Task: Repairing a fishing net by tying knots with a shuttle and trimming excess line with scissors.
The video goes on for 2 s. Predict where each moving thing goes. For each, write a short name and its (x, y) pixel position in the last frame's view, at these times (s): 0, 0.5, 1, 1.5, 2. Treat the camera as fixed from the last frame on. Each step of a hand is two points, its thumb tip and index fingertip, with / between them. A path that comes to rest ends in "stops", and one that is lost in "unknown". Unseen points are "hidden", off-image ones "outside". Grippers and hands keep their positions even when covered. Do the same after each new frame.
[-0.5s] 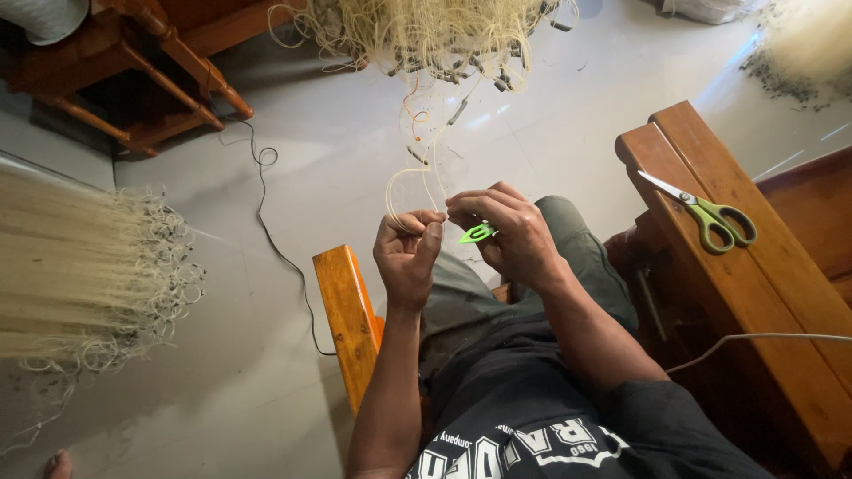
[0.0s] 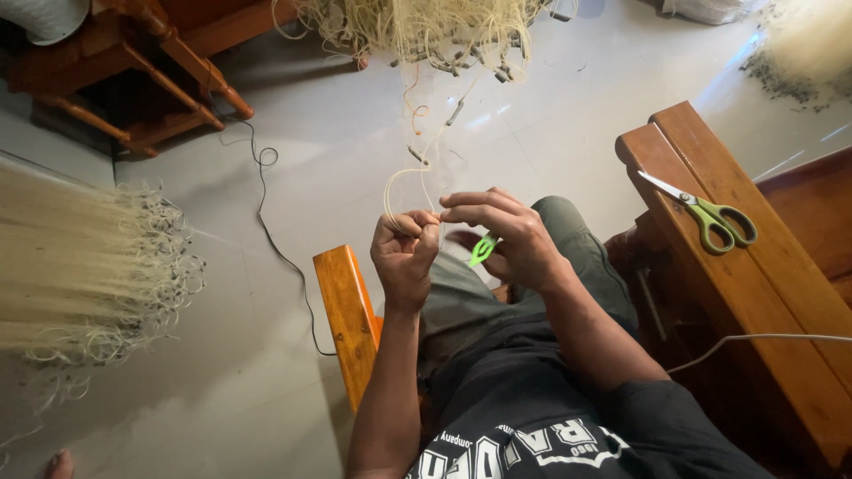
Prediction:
green netting shuttle: (485, 249) (481, 206) (446, 223) (438, 374) (455, 235)
left hand: (438, 224)/(418, 238) (434, 228)/(409, 236) (446, 233)/(422, 240) (420, 225)/(401, 234) (428, 226)/(404, 235)
right hand: (445, 234)/(443, 216) (469, 206)/(467, 200) (458, 227)/(453, 194) (459, 378)/(422, 382) (465, 241)/(455, 231)

